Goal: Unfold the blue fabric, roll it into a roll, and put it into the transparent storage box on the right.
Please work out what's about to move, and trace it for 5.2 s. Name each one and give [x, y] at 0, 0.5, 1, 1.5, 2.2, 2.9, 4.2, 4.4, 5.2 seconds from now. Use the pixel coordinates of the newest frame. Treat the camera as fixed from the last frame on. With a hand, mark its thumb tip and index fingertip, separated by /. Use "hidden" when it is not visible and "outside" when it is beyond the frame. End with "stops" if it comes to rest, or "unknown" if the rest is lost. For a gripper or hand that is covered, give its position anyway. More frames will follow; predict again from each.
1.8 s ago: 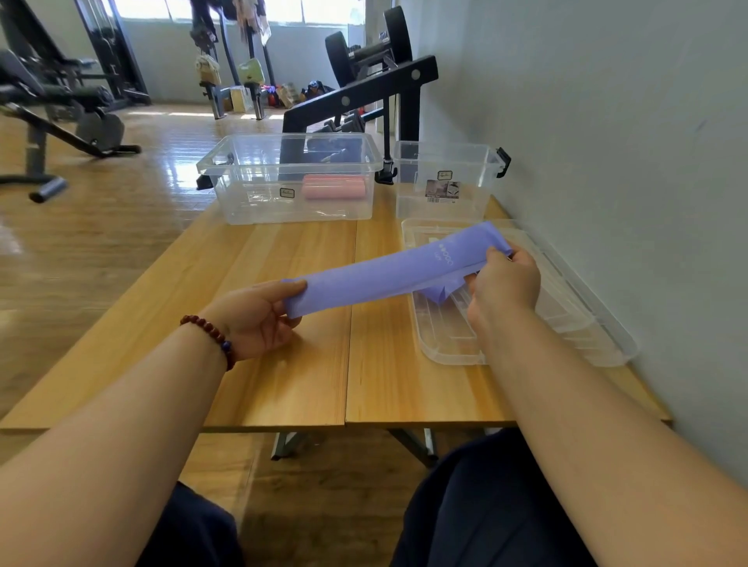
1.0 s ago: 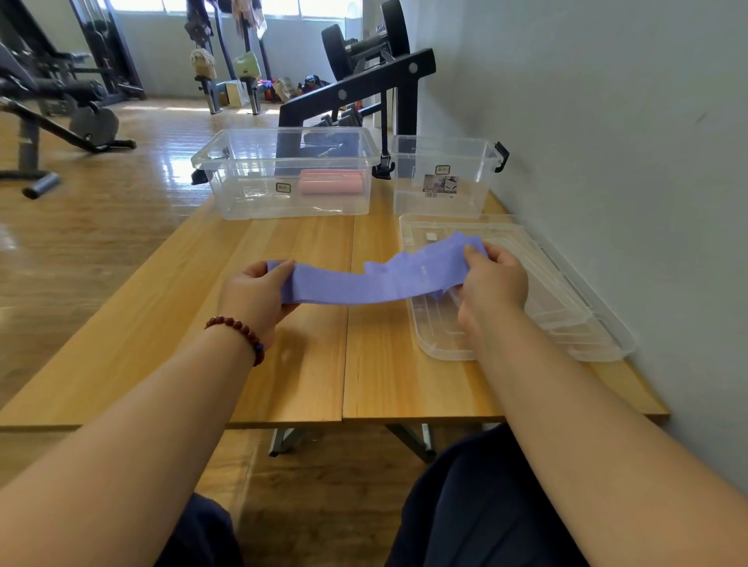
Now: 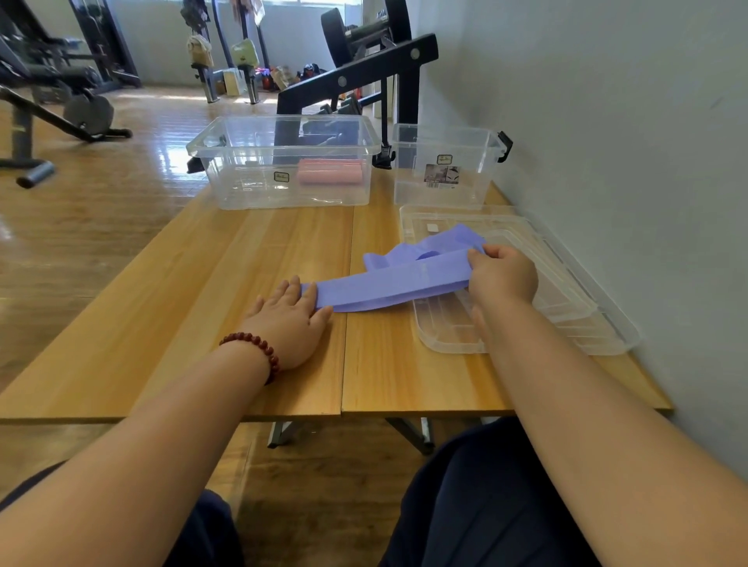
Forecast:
blue-violet fabric band: [386, 286] [388, 280] [397, 254] [400, 248] [398, 285] [407, 290] [397, 306] [389, 306] [386, 314]
left hand: [327, 304]/[313, 278] [371, 231]/[367, 200] [387, 168]/[398, 167] [408, 133]/[425, 135] [394, 172]/[413, 164] [407, 200]/[423, 187] [394, 224]/[401, 217] [387, 227]/[392, 216] [370, 248]/[378, 236]
right hand: [476, 247]/[473, 244] [394, 227]/[397, 220] [423, 165]/[423, 149] [436, 124]/[441, 113] [428, 162]/[418, 158] [432, 188]/[424, 179] [411, 221]/[410, 217] [402, 228]/[401, 220] [390, 245]/[385, 234]

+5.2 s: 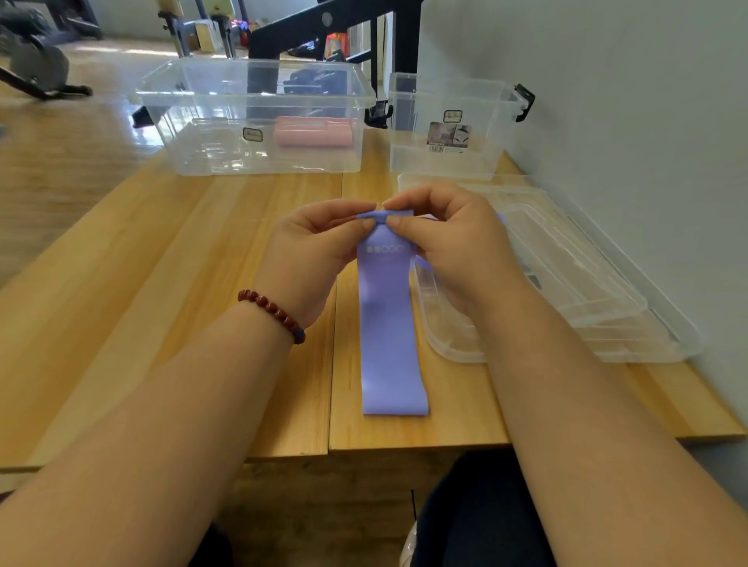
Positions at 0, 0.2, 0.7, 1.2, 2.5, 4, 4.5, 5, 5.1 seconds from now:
left hand: [365, 226]/[378, 210] [366, 233]/[377, 216] [370, 230]/[376, 216] [378, 226]/[378, 215] [372, 217]/[376, 194] [375, 215]/[396, 199] [378, 219]/[382, 206] [386, 228]/[390, 217] [386, 233]/[390, 220]
right hand: [392, 222]/[386, 207] [392, 222]/[389, 214] [395, 233]/[391, 221] [395, 232]/[396, 224] [401, 220]/[399, 206] [411, 218]/[398, 215] [414, 215]/[413, 214] [421, 227]/[416, 218] [423, 228]/[417, 222]

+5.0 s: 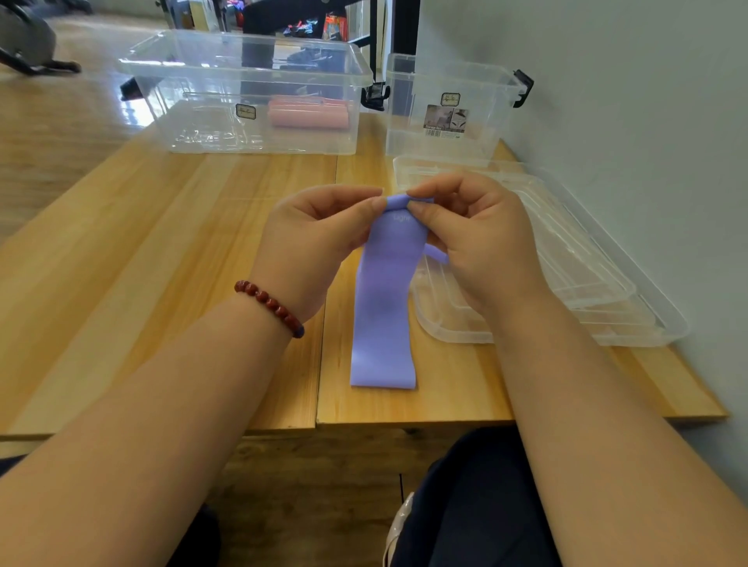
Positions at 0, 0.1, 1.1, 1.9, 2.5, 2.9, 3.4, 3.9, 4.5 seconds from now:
blue-violet fabric band: [383, 289] [383, 290] [382, 291] [384, 288] [387, 284] [387, 283] [384, 280] [389, 272] [388, 271]
left hand: [379, 204]/[383, 192] [379, 209]/[383, 195] [382, 210]/[382, 201] [378, 213]/[385, 197] [389, 224]/[388, 197] [383, 223]/[391, 195] [374, 215]/[384, 192] [382, 222]/[396, 203] [375, 214]/[386, 196]
right hand: [415, 205]/[410, 194] [417, 205]/[410, 199] [408, 216]/[405, 207] [409, 214]/[406, 202] [409, 209]/[409, 197] [411, 213]/[408, 201] [401, 217]/[403, 198] [417, 217]/[415, 204] [415, 226]/[406, 209]

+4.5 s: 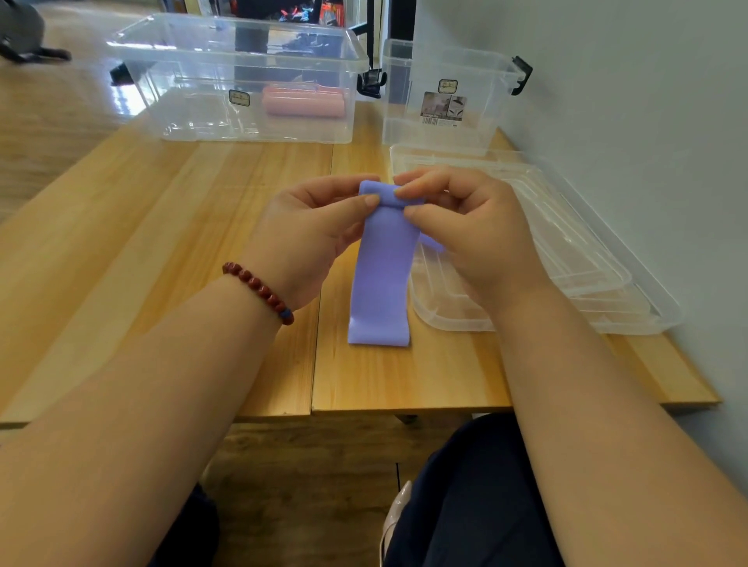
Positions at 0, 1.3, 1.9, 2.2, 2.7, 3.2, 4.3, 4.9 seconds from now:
blue-violet fabric band: [383, 258] [383, 256] [384, 257] [381, 260] [385, 257] [384, 250] [390, 234] [387, 235]
left hand: [370, 201]/[382, 182] [371, 209]/[388, 196] [383, 209]/[395, 202] [374, 203]/[387, 203] [371, 211]/[386, 192] [375, 205]/[391, 200] [371, 215]/[387, 211] [377, 216]/[394, 208]

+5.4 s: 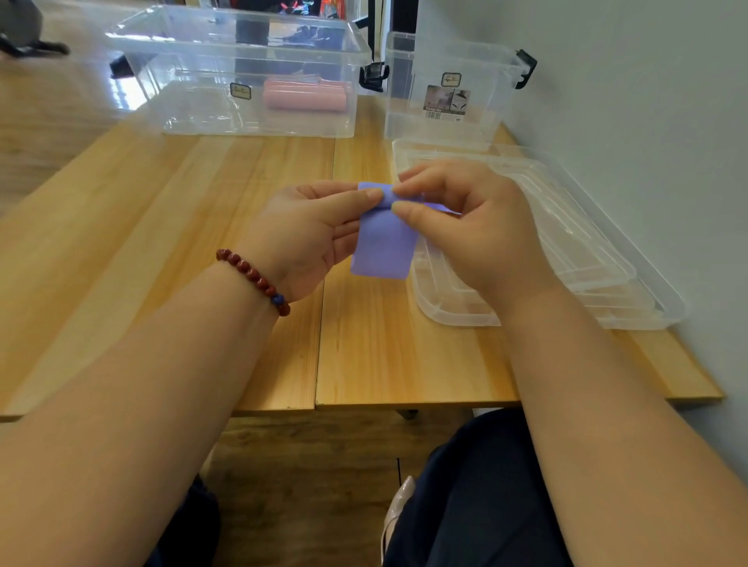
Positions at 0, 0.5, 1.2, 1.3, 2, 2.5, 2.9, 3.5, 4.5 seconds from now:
blue-violet fabric band: [385, 227] [400, 220] [392, 217] [393, 214] [399, 210] [403, 205] [403, 205] [409, 185] [391, 184]
left hand: [374, 196]/[389, 196] [383, 215]/[392, 214] [371, 198]/[379, 202] [371, 201]/[377, 201] [375, 207]/[386, 185] [379, 216]/[391, 195] [383, 202]/[392, 192] [368, 182]/[369, 155] [370, 186]/[366, 150]
right hand: [402, 201]/[399, 188] [417, 188]/[420, 173] [411, 206]/[406, 194] [409, 192]/[410, 177] [410, 213]/[408, 193] [413, 208]/[413, 189] [414, 220]/[417, 200] [427, 188]/[429, 173] [396, 204]/[398, 158]

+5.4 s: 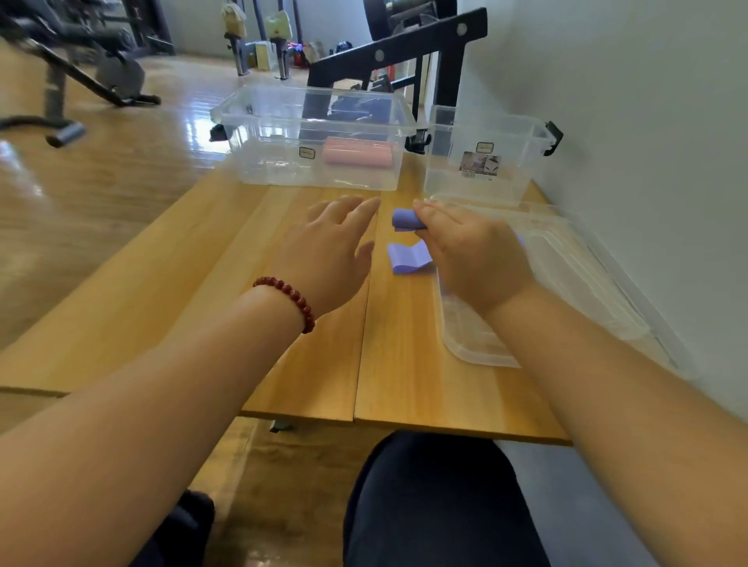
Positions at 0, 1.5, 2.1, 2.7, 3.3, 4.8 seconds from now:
blue-violet fabric band: [410, 219] [407, 137] [467, 100] [447, 141] [441, 158] [436, 160]
left hand: [368, 238]/[371, 194] [356, 146]/[370, 131] [432, 103]/[432, 95] [436, 115]/[435, 103] stops
right hand: [433, 225]/[419, 203] [423, 141]/[405, 132] [485, 101]/[472, 98] [446, 139]/[457, 143] [465, 164]/[450, 155] [453, 165]/[436, 157]

